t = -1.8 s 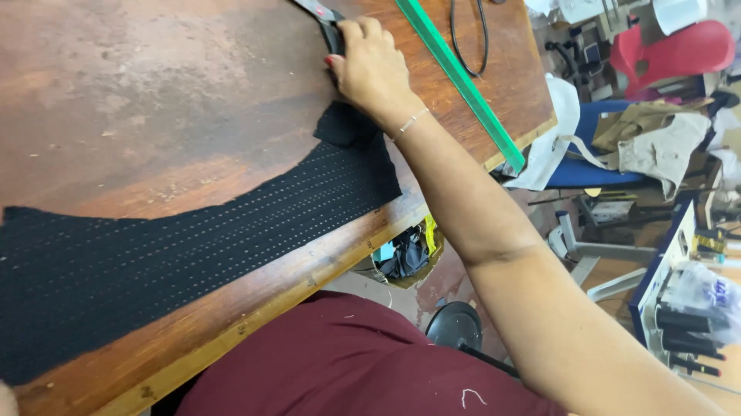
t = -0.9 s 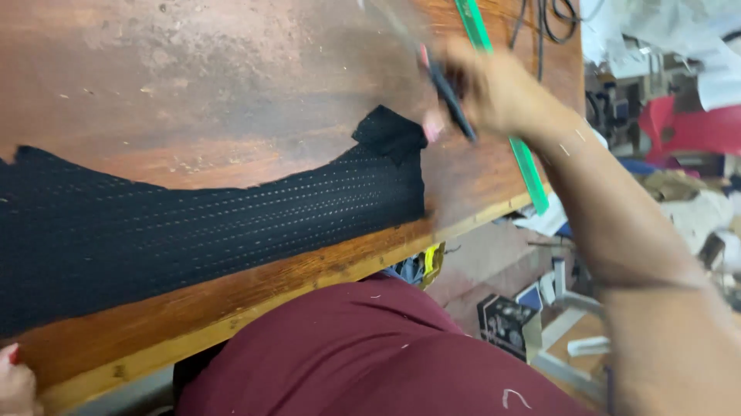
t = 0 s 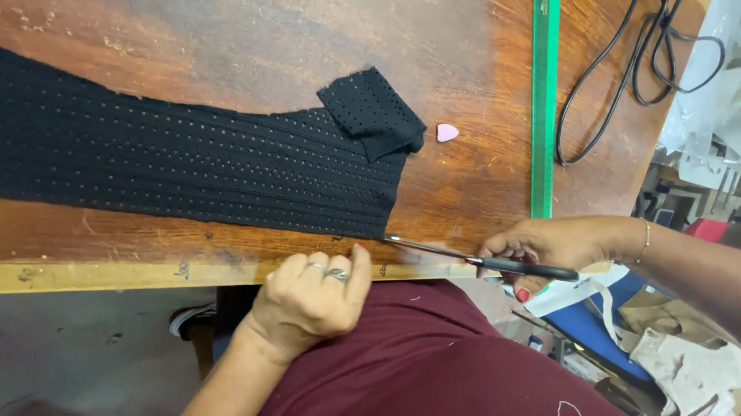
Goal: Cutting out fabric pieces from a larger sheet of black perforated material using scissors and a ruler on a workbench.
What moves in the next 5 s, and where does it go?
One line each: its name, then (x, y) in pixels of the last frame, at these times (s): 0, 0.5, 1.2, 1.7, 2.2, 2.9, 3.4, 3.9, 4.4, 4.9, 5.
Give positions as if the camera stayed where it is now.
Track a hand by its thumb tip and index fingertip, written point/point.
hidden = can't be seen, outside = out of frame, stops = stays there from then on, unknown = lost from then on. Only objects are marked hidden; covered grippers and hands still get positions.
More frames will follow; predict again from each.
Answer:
scissors with black and red handles: (468, 259) (465, 252) (463, 251) (439, 243) (442, 251) (423, 242) (403, 234) (404, 228) (377, 224) (357, 225) (350, 223)
thin black fabric strip: hidden hidden hidden hidden hidden hidden hidden hidden (358, 224) (341, 221) (339, 220)
left hand: (359, 253)/(358, 251) (374, 245)/(373, 245) (377, 245)/(376, 244) (379, 249)/(376, 245) (372, 252)/(375, 246) (377, 260)/(380, 253) (377, 267)/(381, 260) (376, 271)/(378, 265) (377, 282)/(373, 274) (373, 286)/(376, 276) (370, 287)/(379, 277)
right hand: (514, 304)/(484, 284) (510, 296)/(481, 275) (507, 297)/(484, 275) (478, 291)/(463, 264) (468, 307)/(468, 275) (458, 292)/(454, 268) (436, 284)/(430, 260) (441, 281)/(434, 251) (411, 277)/(409, 249) (392, 281)/(398, 253) (384, 280)/(390, 252)

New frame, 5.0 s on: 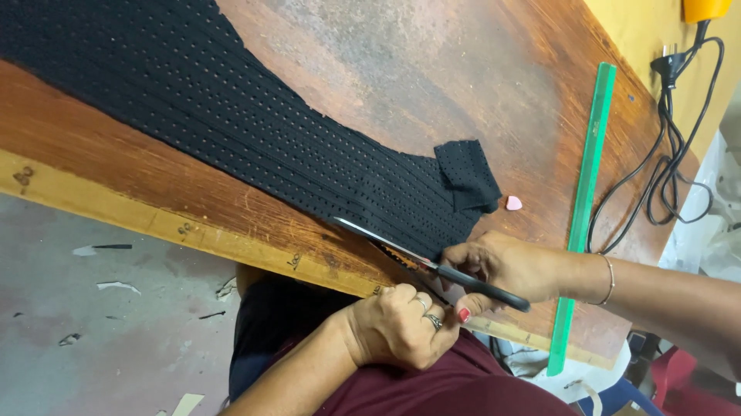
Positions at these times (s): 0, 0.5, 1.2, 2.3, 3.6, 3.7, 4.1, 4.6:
scissors with black and red handles: (428, 263) (428, 264) (430, 267) (411, 257) (371, 238) (369, 239) (357, 231) (354, 230)
thin black fabric strip: (399, 261) (345, 242) stops
left hand: (448, 322)/(449, 317) (401, 300)/(391, 307) (342, 227)/(336, 241) (327, 232)/(328, 253) (299, 242)/(311, 276) (298, 243)/(311, 276) (297, 252)/(306, 283) (288, 252)/(302, 286)
right hand: (457, 320)/(457, 297) (451, 317)/(457, 296) (458, 319)/(455, 298) (431, 312)/(432, 283) (387, 296)/(400, 276) (389, 297)/(399, 278) (379, 289)/(384, 270) (371, 288)/(384, 268)

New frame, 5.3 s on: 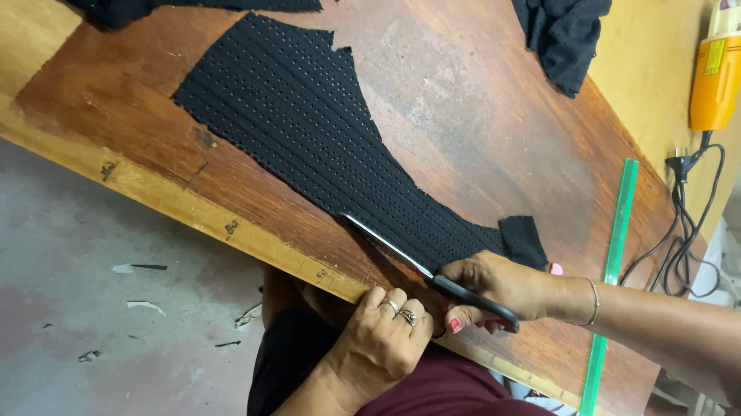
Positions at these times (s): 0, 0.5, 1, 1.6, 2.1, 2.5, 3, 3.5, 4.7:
scissors with black and red handles: (428, 275) (413, 262) (398, 249) (384, 234) (379, 229) (362, 218) (343, 201) (328, 190) (592, 260)
left hand: (408, 307)/(410, 329) (424, 307)/(422, 318) (419, 308)/(415, 322) (417, 313)/(411, 330) (413, 317)/(411, 332) (412, 316)/(413, 330) (420, 320)/(412, 332) (414, 316)/(410, 335) outside
right hand: (446, 326)/(448, 313) (433, 314)/(431, 303) (418, 302)/(418, 292) (404, 290)/(410, 279) (396, 285)/(407, 270) (368, 277)/(395, 264) (357, 257)/(377, 248) (342, 243)/(358, 236) (563, 307)/(576, 267)

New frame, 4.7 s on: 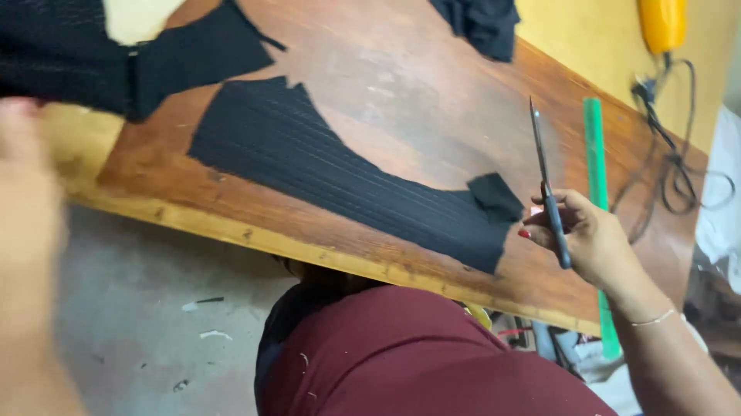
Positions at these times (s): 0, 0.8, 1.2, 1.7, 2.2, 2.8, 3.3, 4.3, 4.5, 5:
scissors with black and red handles: (545, 191) (543, 271) (550, 269) stops
long curved black perforated fabric piece: (342, 185) (319, 177) (360, 154) (307, 151) (284, 147) (274, 146) (275, 147) (301, 168) (313, 158) (413, 70)
left hand: (18, 109)/(37, 115) (484, 238)/(481, 240) (371, 94)/(367, 90) (255, 114)/(251, 107) (194, 133)/(201, 124) (180, 130)/(176, 117) (189, 142)/(173, 122) (161, 107)/(168, 114) (219, 50)/(218, 49) (330, 51)/(312, 76)
right hand: (526, 236)/(532, 200) (551, 312)/(563, 282) (516, 282)/(516, 260) (335, 207)/(343, 192) (350, 208)/(360, 198) (348, 198)/(366, 202) (348, 197)/(364, 198) (412, 205)/(411, 199) (484, 171)/(476, 165) (511, 147)/(508, 140)

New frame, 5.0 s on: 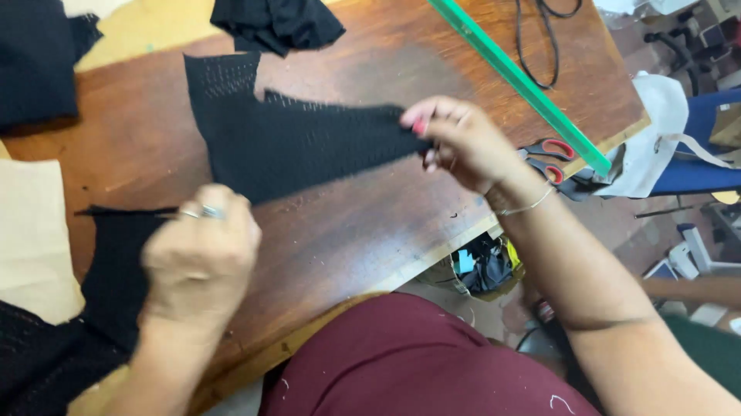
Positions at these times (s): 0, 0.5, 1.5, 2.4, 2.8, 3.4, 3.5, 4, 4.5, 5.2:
scissors with black and red handles: (520, 155) (520, 155) (515, 156) (406, 76) stops
long curved black perforated fabric piece: (295, 141) (288, 216) stops
green ruler: (512, 75) (512, 75) (512, 75) (512, 75) (521, 80) (518, 81) (519, 81) (531, 84) (389, 210) (362, 215)
left hand: (230, 201)/(235, 228) (273, 283)/(269, 274) (313, 243)/(278, 197) (319, 292)/(276, 242) (276, 304)/(248, 279) (261, 293)/(244, 287) (257, 292)/(248, 287) (245, 288)/(243, 288) (306, 278)/(282, 252) (267, 284)/(264, 261)
right hand: (414, 128)/(407, 123) (421, 187)/(413, 174) (473, 168)/(472, 140) (441, 56)/(436, 35) (519, 103)/(536, 83) (517, 98)/(540, 78) (520, 98)/(550, 76) (527, 102)/(538, 106) (429, 212)/(414, 191) (396, 218)/(381, 191)

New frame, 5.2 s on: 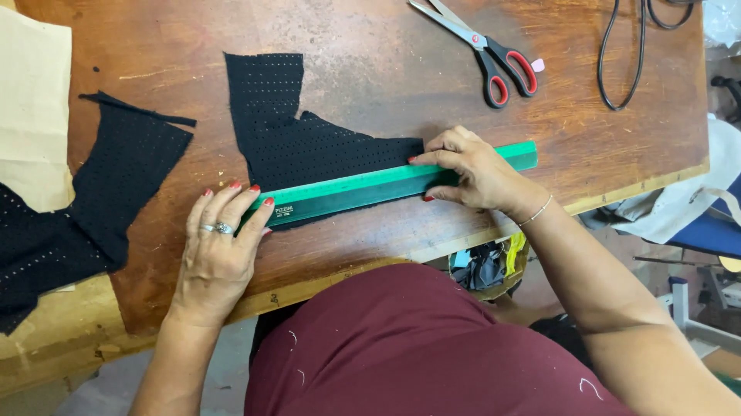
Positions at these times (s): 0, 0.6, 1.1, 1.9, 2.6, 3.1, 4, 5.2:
scissors with black and red handles: (477, 40) (477, 40) (477, 40) (477, 35) (448, 5) stops
green ruler: (388, 184) (382, 187) (369, 184) stops
pink tailor's chalk: (537, 65) (537, 65) (537, 65) (551, 43) (561, 29) (297, 147) (290, 179) (488, 119)
left hand: (268, 229)/(271, 203) (266, 232)/(271, 212) (329, 232)/(331, 212) (372, 251)/(356, 205) (355, 253)/(354, 201) (340, 240)/(357, 208) stops
right hand: (421, 196)/(413, 163) (419, 195)/(413, 164) (528, 92)/(531, 70) (496, 94)/(512, 53) (526, 64)/(519, 51) (347, 166)/(335, 161) (381, 173)/(377, 174) (496, 144)/(495, 143)

